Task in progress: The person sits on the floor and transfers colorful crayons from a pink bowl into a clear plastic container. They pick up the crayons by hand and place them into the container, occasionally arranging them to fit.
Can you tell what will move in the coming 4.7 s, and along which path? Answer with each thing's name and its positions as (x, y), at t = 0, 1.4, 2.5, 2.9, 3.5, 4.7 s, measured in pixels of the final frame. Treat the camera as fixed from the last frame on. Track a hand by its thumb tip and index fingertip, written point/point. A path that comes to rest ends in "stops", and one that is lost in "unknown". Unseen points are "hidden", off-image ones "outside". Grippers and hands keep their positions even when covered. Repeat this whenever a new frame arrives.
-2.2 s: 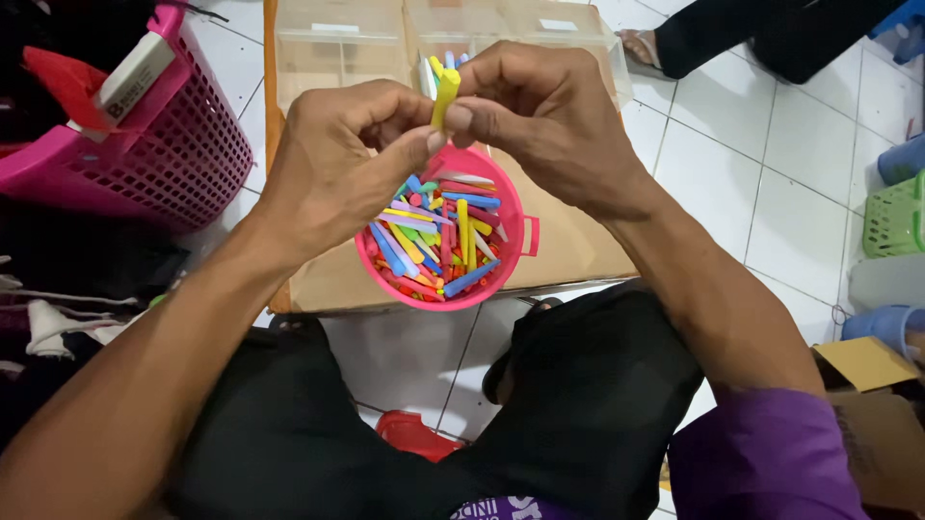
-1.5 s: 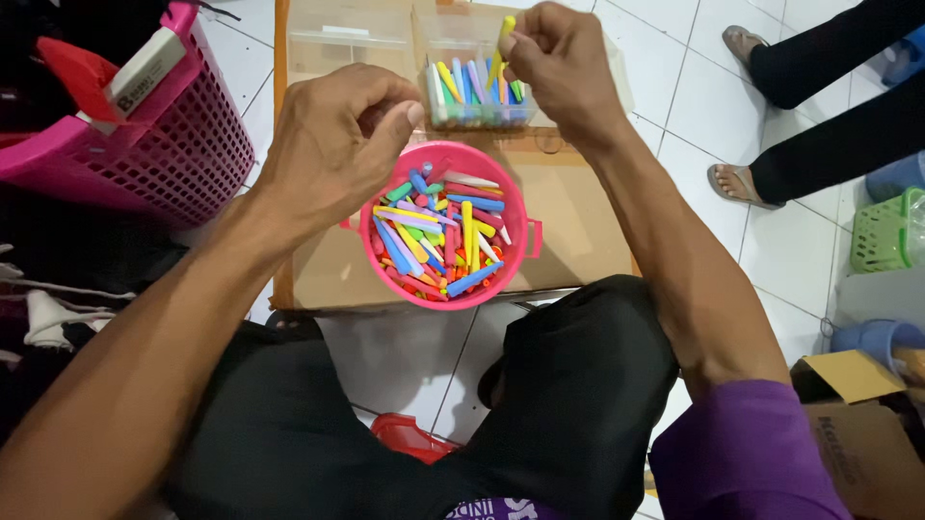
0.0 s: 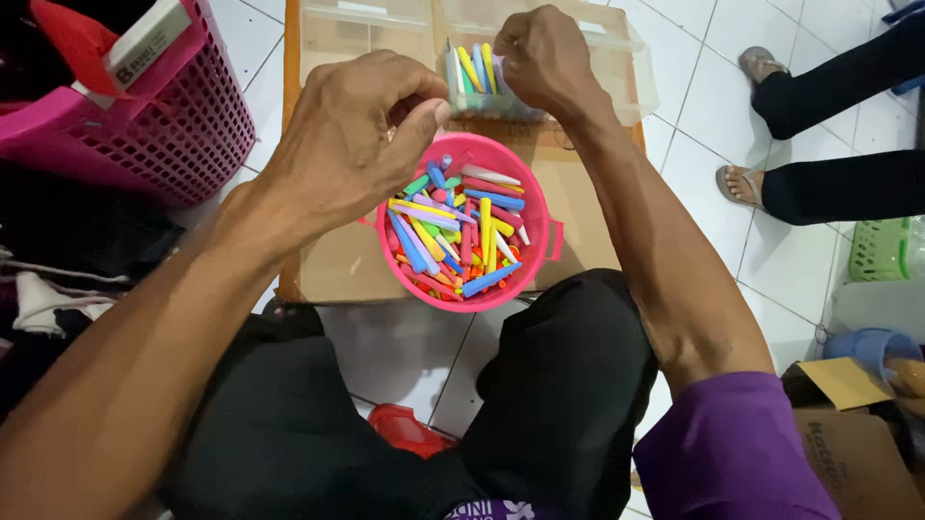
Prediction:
left hand: (437, 111)/(433, 121) (432, 108)/(431, 124) (442, 107)/(458, 57) (440, 112)/(483, 68) (446, 95)/(471, 78) (444, 83)/(450, 86)
right hand: (512, 49)/(501, 55) (503, 66)/(467, 79) (510, 89)/(483, 75) (505, 90)/(487, 72) (482, 96)/(492, 76) (505, 90)/(494, 80)

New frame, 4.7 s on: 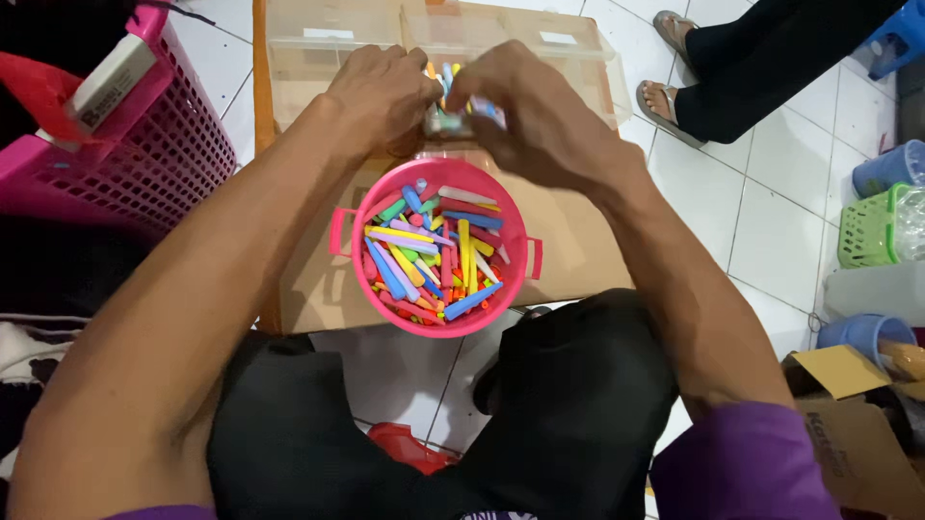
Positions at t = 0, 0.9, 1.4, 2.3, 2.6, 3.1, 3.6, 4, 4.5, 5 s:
left hand: (413, 101)/(420, 103) (417, 127)/(430, 99) (420, 114)/(431, 98) (415, 124)/(424, 98) (420, 122)/(423, 100) (401, 129)/(416, 105) (412, 125)/(424, 98) (406, 122)/(423, 101) (403, 133)/(425, 87) (418, 107)/(428, 65)
right hand: (466, 112)/(453, 104) (478, 223)/(472, 191) (513, 170)/(516, 179) (484, 85)/(489, 84) (478, 74)/(482, 83) (494, 88)/(476, 105) (442, 135)/(457, 113) (460, 120)/(452, 113) (502, 97)/(466, 99) (513, 95)/(487, 96)

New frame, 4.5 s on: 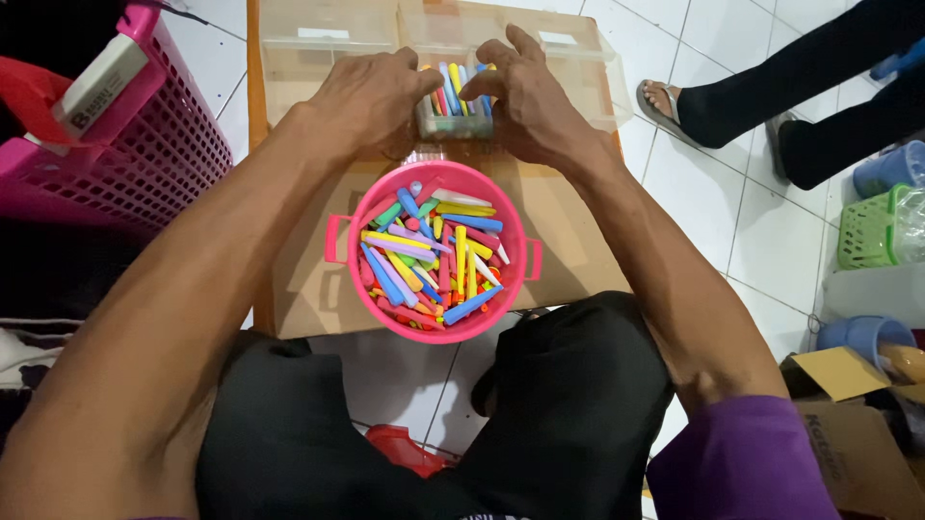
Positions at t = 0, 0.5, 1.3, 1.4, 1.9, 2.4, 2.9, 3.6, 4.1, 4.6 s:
white crayon: hidden hidden hidden hidden hidden (457, 189) (454, 112) (455, 63) (438, 71) hidden
left hand: (400, 137)/(422, 91) (415, 110)/(425, 68) (345, 154)/(353, 152) (340, 150)/(352, 137) (322, 142)/(275, 158) (457, 209)/(448, 189) (444, 130)/(449, 129) (378, 81)/(380, 100) (372, 83)/(377, 98) (373, 83)/(373, 104)
right hand: (500, 101)/(463, 103) (511, 99)/(485, 100) (450, 297)/(429, 290) (443, 291)/(417, 277) (449, 268)/(438, 263) (480, 178)/(460, 175) (447, 95)/(453, 87) (458, 53)/(464, 49) (438, 61)/(448, 65) (432, 58)/(440, 70)

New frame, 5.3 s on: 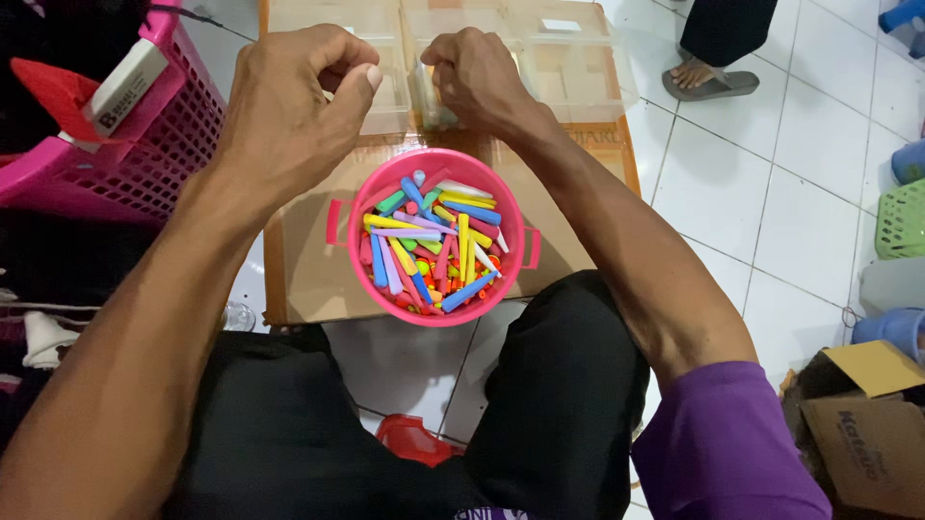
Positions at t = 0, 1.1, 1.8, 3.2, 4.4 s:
lavender crayon: (406, 233) (406, 233) (402, 237) (437, 104) (441, 60)
left hand: (368, 72)/(373, 87) (363, 65)/(368, 81) (358, 85)/(350, 108) (416, 94)/(430, 93) (376, 77)/(383, 71)
right hand: (445, 63)/(425, 59) (467, 71)/(440, 72) (427, 262)/(437, 242) (450, 129)/(449, 113) (453, 76)/(458, 66)

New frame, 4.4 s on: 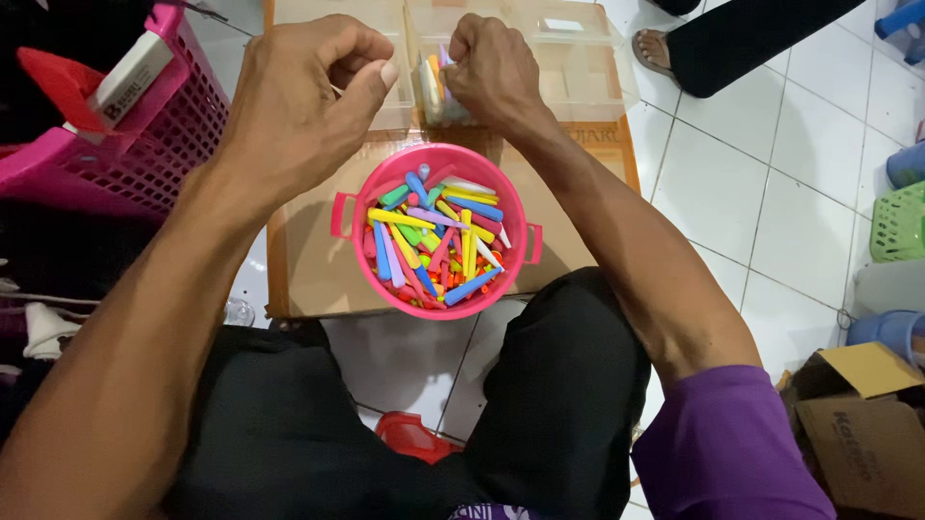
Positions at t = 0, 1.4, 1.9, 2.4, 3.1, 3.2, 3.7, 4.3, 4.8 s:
lavender crayon: (445, 56) (443, 68) (453, 79) stops
dark red crayon: (441, 248) (441, 248) (441, 248) (441, 248) (463, 185) (467, 174) (491, 105) (485, 52) (452, 53)
left hand: (383, 70)/(390, 64) (385, 68)/(385, 72) (365, 64)/(354, 95) (370, 78)/(349, 101) (373, 77)/(361, 99) (380, 91)/(375, 95) (448, 116)/(432, 137) (420, 73)/(420, 95) (399, 72)/(402, 91)
right hand: (457, 73)/(461, 63) (467, 75)/(463, 88) (466, 194)/(449, 184) (463, 230)/(445, 207) (439, 272)/(427, 244) (437, 247)/(432, 239) (476, 115)/(481, 101) (474, 36)/(488, 62) (441, 62)/(464, 65)

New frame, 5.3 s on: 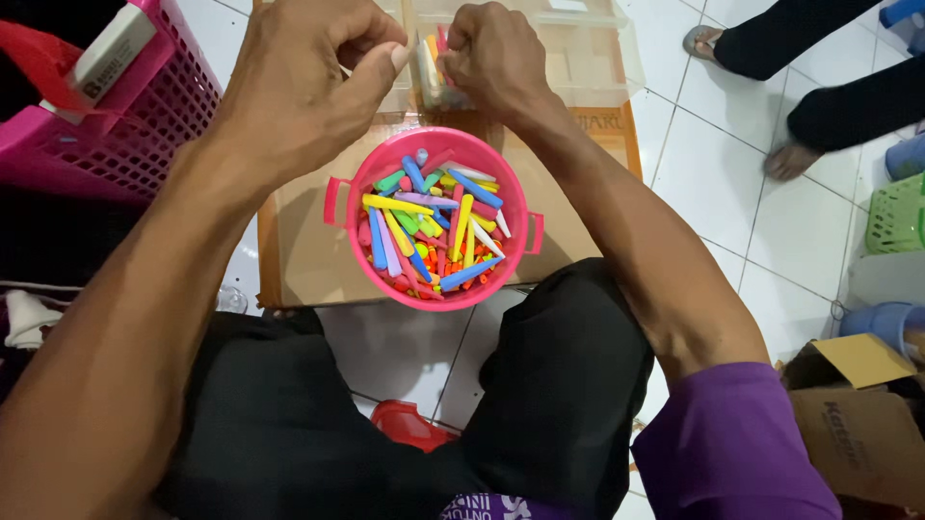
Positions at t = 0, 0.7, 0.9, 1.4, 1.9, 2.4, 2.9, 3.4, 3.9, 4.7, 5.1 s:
dark red crayon: (442, 43) (440, 60) stops
left hand: (396, 45)/(384, 77) (390, 52)/(390, 76) (392, 47)/(391, 74) (392, 47)/(394, 69) (390, 58)/(392, 71) (391, 49)/(391, 76) (393, 50)/(393, 73) (392, 48)/(388, 74) (369, 64)/(347, 95) (369, 89)/(334, 110) (371, 79)/(346, 111)
right hand: (444, 55)/(456, 54) (456, 63)/(458, 67) (451, 31)/(464, 46) (453, 56)/(473, 67) (463, 62)/(476, 74) (463, 52)/(429, 41) (470, 61)/(434, 54) (466, 65)/(468, 76) (454, 185)/(439, 182) (431, 270)/(445, 264) (424, 275)/(433, 266)

